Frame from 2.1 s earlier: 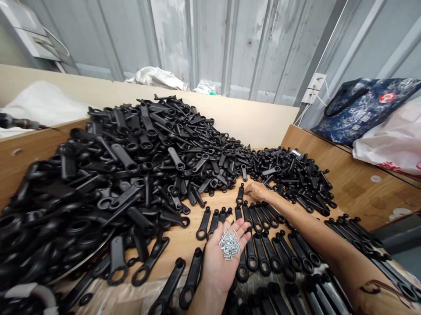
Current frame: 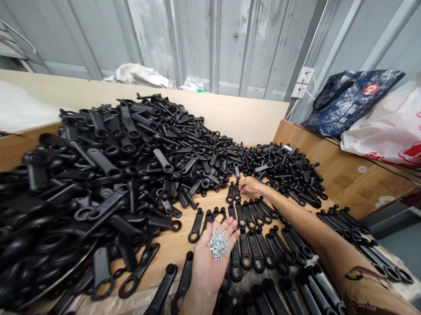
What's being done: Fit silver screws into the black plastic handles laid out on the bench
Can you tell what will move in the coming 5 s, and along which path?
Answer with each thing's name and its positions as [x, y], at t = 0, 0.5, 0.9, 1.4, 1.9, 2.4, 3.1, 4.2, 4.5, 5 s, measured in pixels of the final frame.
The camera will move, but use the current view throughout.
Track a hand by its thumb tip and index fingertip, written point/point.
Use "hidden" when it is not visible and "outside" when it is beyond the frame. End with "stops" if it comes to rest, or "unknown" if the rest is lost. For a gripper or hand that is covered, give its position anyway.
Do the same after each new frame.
black plastic handle: hidden [273, 192] [266, 185] [249, 188] [246, 187] [247, 187] [242, 191] stops
black plastic handle: hidden hidden hidden hidden hidden hidden hidden [274, 173] [253, 177] [250, 191]
right hand: [239, 189]/[241, 189] [269, 189]/[269, 189] [264, 191]/[266, 189] [254, 190]/[252, 192] [255, 187]/[249, 189] [247, 189]/[249, 189] [283, 185]/[277, 184] [272, 175]/[269, 174] [258, 177]/[249, 178] [257, 192]/[247, 192]

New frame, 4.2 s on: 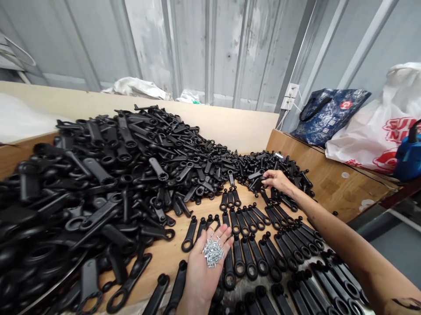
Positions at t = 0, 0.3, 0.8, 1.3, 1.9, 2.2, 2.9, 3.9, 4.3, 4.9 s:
black plastic handle: [264, 180] [246, 184] [244, 197] [242, 199] stops
black plastic handle: hidden hidden hidden hidden [264, 196] [264, 195] [252, 193] [245, 197] stops
right hand: [264, 182]/[261, 181] [251, 184]/[242, 185] [250, 198]/[241, 199] [250, 200]/[242, 198] [263, 188]/[254, 184] [270, 198]/[266, 196] [258, 186]/[254, 186] [278, 197]/[272, 197] [277, 199]/[274, 198] [266, 177]/[263, 177]

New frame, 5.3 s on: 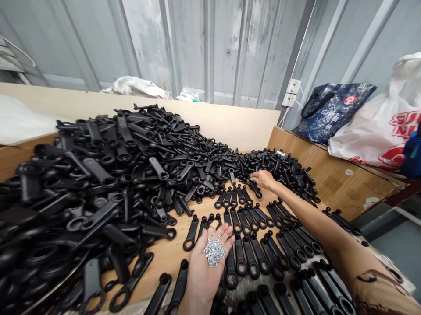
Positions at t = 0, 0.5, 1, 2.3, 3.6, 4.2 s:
black plastic handle: [255, 188] [253, 195] stops
right hand: [252, 179]/[252, 180] [248, 185]/[249, 186] [255, 187]/[255, 184] [256, 190]/[256, 190] [268, 192]/[263, 190] [265, 189]/[268, 188]

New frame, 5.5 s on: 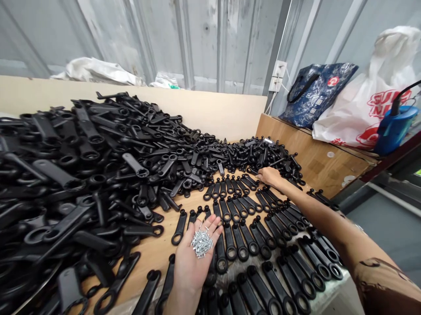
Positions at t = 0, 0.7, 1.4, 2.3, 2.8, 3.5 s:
handful of silver screws: [202, 242] [201, 243] [197, 245] [95, 299] outside hidden
black plastic handle: [253, 179] [258, 172] [254, 179] hidden hidden hidden
left hand: [195, 223]/[203, 217] [194, 224]/[202, 218] [190, 226]/[200, 216] [61, 281]/[87, 250] outside unknown
right hand: [260, 174]/[262, 172] [260, 165]/[257, 165] [256, 182]/[252, 182] [303, 287]/[293, 280] outside outside

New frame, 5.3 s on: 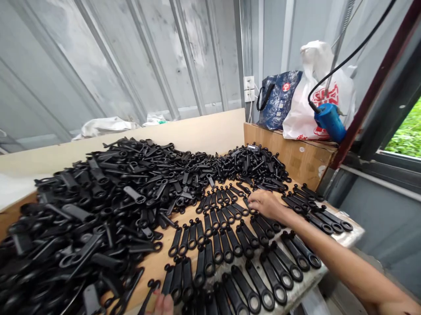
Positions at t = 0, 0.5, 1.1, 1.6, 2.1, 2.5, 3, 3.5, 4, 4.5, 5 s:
black plastic handle: [244, 188] [241, 185] [193, 216] outside outside stops
right hand: [252, 203]/[250, 205] [244, 189]/[246, 189] [202, 216]/[205, 212] outside outside [150, 299]/[144, 313] [147, 296]/[150, 300] [99, 307]/[98, 306] [96, 307]/[90, 310] [123, 281]/[121, 274] outside

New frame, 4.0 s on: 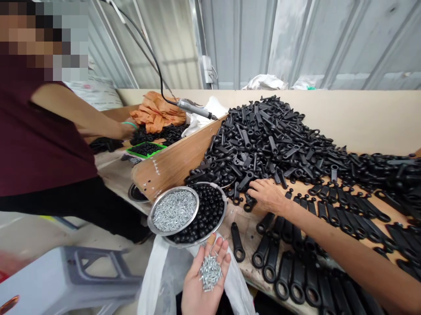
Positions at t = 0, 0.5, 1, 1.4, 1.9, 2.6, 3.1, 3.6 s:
handful of silver screws: [210, 272] [207, 282] [212, 275] [213, 273] [213, 269] [217, 269] [225, 276] [229, 270]
black plastic handle: [237, 242] [237, 242] [237, 242] [237, 242] [237, 242] [238, 244] [248, 255] hidden
left hand: [202, 251]/[212, 236] [198, 258]/[210, 244] [203, 252]/[214, 239] [206, 250]/[217, 237] [206, 248]/[217, 236] [209, 246]/[223, 233] [215, 250]/[231, 236] [219, 246]/[234, 233]
right hand: [255, 196]/[249, 194] [269, 195]/[264, 189] [235, 188]/[232, 185] [247, 193]/[241, 188] [273, 197]/[265, 193] [245, 232]/[241, 231] [246, 261]/[251, 248] unknown

